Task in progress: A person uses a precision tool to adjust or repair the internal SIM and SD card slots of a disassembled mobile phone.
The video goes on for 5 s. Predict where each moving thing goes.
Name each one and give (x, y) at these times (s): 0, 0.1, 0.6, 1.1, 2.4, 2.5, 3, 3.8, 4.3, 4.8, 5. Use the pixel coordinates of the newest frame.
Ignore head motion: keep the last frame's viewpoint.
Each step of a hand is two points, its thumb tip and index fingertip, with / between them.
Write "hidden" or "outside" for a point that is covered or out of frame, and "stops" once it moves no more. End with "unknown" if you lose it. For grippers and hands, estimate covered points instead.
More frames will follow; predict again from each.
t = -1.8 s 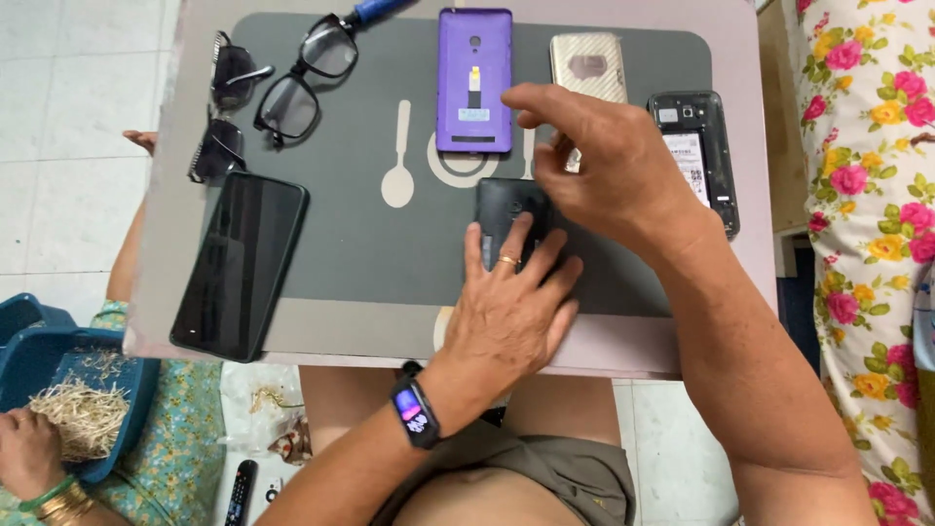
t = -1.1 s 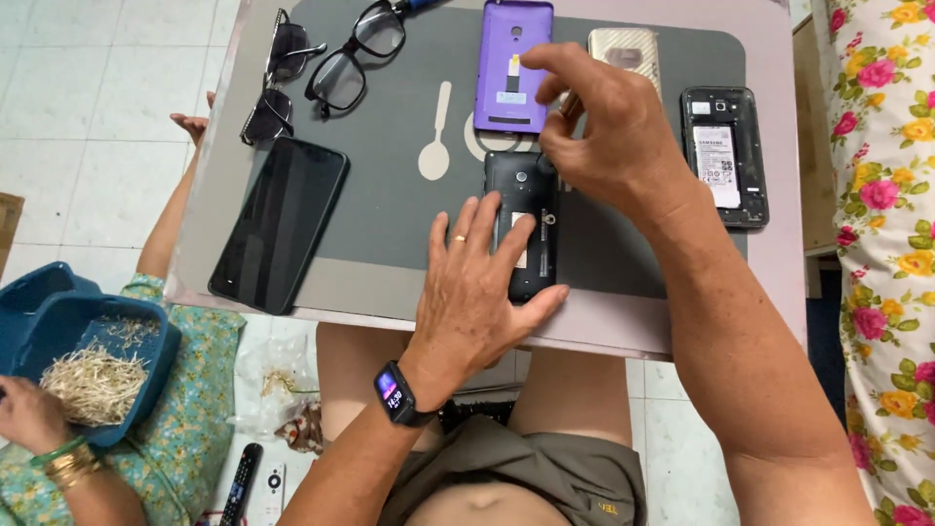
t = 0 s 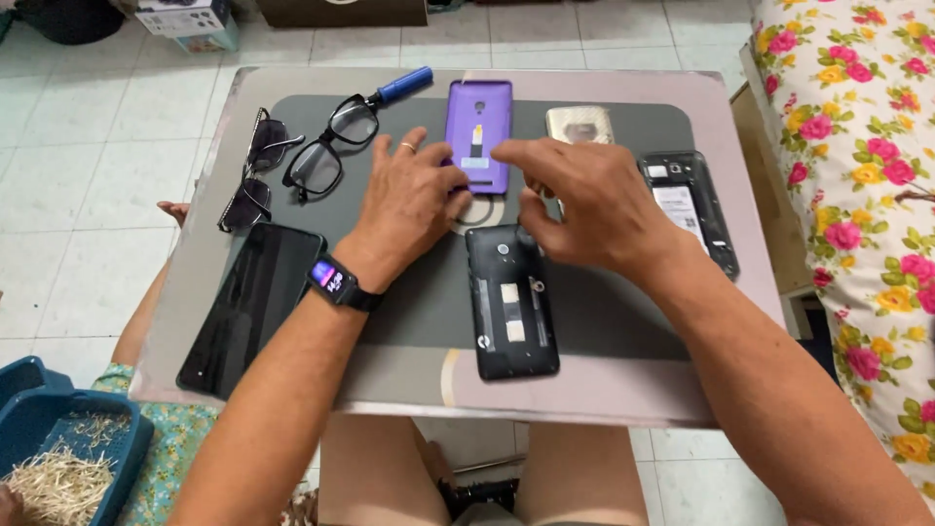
purple phone back cover: (478, 136) (463, 128) (457, 136) stops
left hand: (470, 198)/(463, 190) (461, 192)/(450, 191) (490, 245)/(460, 241) (493, 215)/(505, 226) (484, 174)/(493, 207) (485, 176)/(490, 211) (481, 182)/(474, 221) (482, 181)/(476, 218) (484, 182)/(478, 218) (483, 179)/(490, 204) (484, 180)/(489, 208)
right hand: (528, 185)/(488, 153) (525, 184)/(489, 154) (530, 185)/(494, 155) (550, 197)/(497, 165) (536, 191)/(512, 155) (548, 193)/(508, 161) (548, 193)/(516, 169) (522, 200)/(486, 184) (521, 191)/(511, 165) (539, 189)/(509, 169) (535, 195)/(491, 158)

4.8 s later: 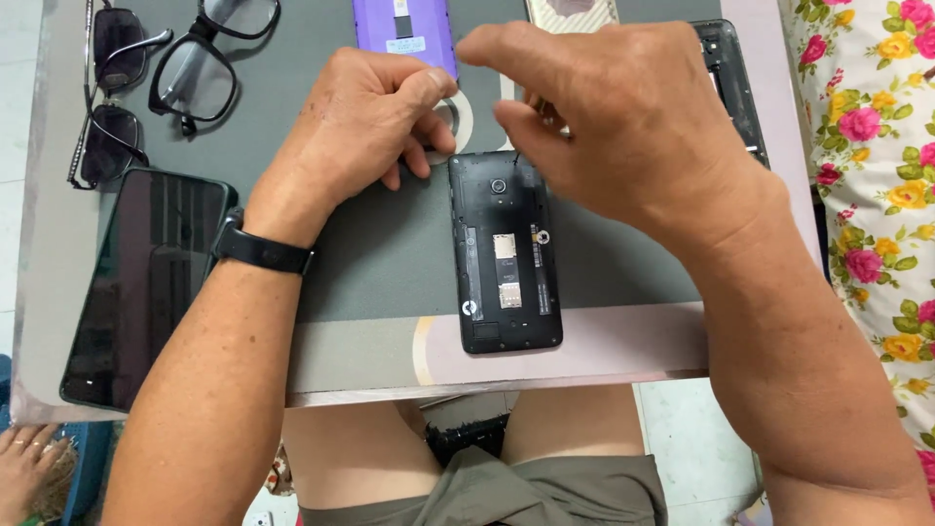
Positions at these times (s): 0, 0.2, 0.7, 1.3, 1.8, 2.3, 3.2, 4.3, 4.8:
black phone with back cover removed: (505, 251) (505, 251) (505, 251) (505, 251) (505, 251) (505, 251) (505, 251) (535, 258) (526, 248)
brass precision screwdriver: (535, 102) (533, 107) (531, 104) (533, 110) (533, 97) (532, 106) (477, 126) (493, 132) (491, 120)
left hand: (445, 83)/(459, 119) (447, 84)/(457, 126) (446, 81)/(462, 116) (444, 87)/(456, 126) (443, 86)/(462, 120) (445, 90)/(446, 139) (455, 82)/(447, 136) (631, 391)/(614, 320) (597, 350)/(598, 322)
right hand: (528, 92)/(483, 63) (521, 102)/(454, 47) (528, 93)/(464, 58) (551, 115)/(446, 72) (538, 90)/(483, 64) (500, 79)/(482, 59) (496, 112)/(435, 82) (470, 119)/(456, 97) (460, 129)/(457, 97)

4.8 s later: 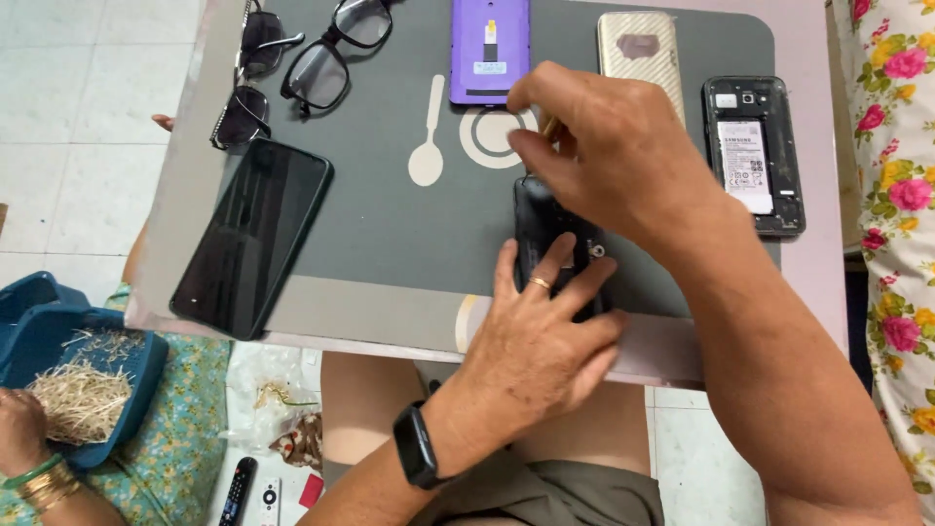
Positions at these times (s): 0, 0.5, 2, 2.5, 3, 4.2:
brass precision screwdriver: (548, 131) (538, 143) (540, 134) (533, 137) stops
left hand: (612, 349)/(616, 323) (608, 343)/(604, 319) (610, 335)/(600, 311) stops
right hand: (520, 136)/(523, 108) (530, 116)/(496, 110) (544, 142)/(492, 105) (537, 130)/(494, 117) (540, 119)/(494, 95) (562, 126)/(481, 109)

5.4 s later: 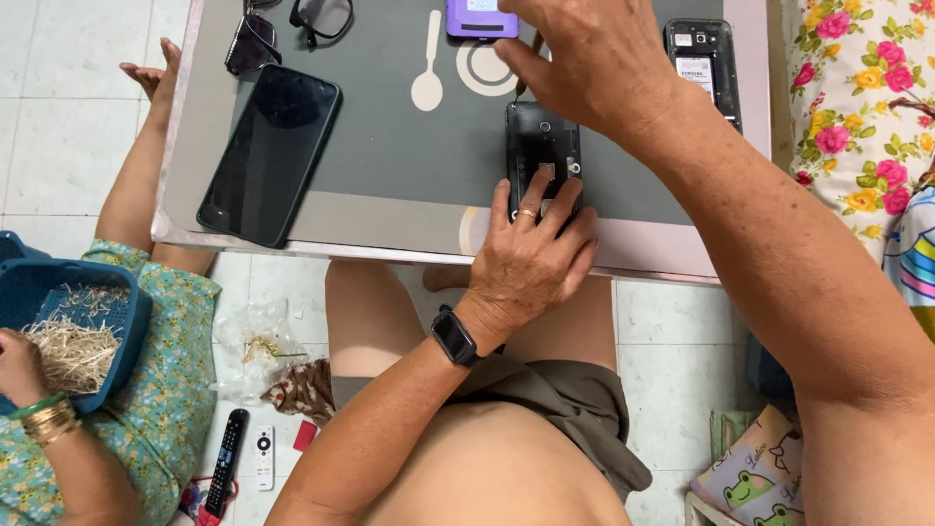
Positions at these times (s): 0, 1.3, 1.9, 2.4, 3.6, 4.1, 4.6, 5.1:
brass precision screwdriver: hidden (525, 70) (526, 65) (526, 66) (615, 71) (616, 73) (614, 73) (604, 59)

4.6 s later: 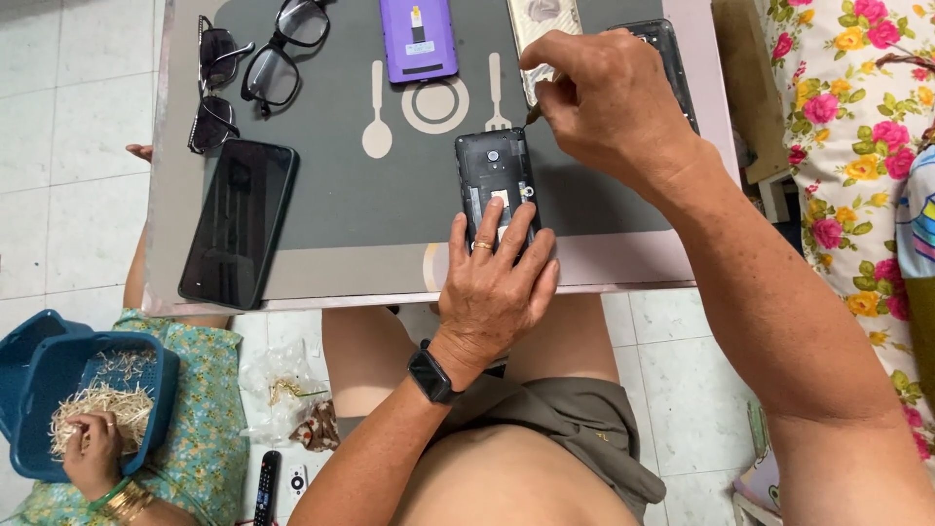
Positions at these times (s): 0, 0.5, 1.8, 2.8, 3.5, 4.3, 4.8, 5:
brass precision screwdriver: (544, 99) (537, 85) (521, 86) (525, 86) (522, 89) (527, 91) (527, 99) (524, 98)
right hand: (559, 84)/(532, 71) (520, 61)/(517, 55) (529, 71)/(489, 61) (520, 84)/(479, 55) (508, 70)/(503, 52) (518, 73)/(506, 60) (516, 84)/(517, 50) (518, 73)/(500, 58)

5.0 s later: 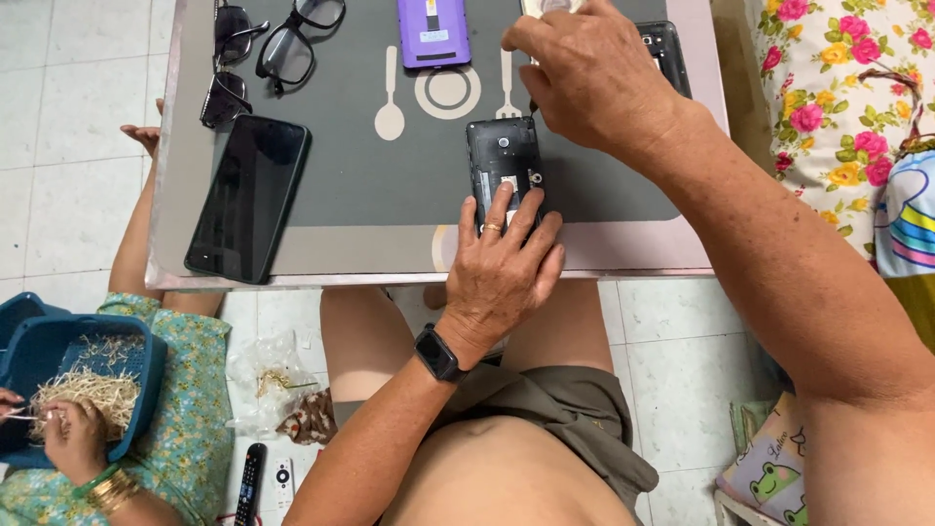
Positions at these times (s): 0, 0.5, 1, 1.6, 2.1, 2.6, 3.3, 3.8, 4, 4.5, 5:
black phone with back cover removed: (507, 186) (506, 183) (506, 184) (506, 182) (505, 182) (506, 182) (506, 182) (507, 181) (483, 172) stops
brass precision screwdriver: (536, 85) (541, 71) (540, 74) (541, 73) (541, 76) (541, 75) (544, 77) (547, 68) (547, 52) (541, 59) (528, 73)
left hand: (554, 239)/(553, 219) (555, 239)/(552, 217) (553, 240)/(551, 218) (552, 238)/(551, 217) (552, 239)/(551, 218) (551, 238)/(551, 218) (552, 239)/(551, 219) (551, 238)/(550, 217) (536, 229)/(531, 206) stops
right hand: (532, 60)/(515, 44) (549, 70)/(506, 35) (523, 69)/(502, 34) (534, 71)/(495, 28) (547, 71)/(502, 33) (534, 75)/(499, 25) (550, 74)/(497, 29) (548, 63)/(511, 15) (553, 27)/(584, 43) (533, 46)/(510, 7) (519, 60)/(499, 27)

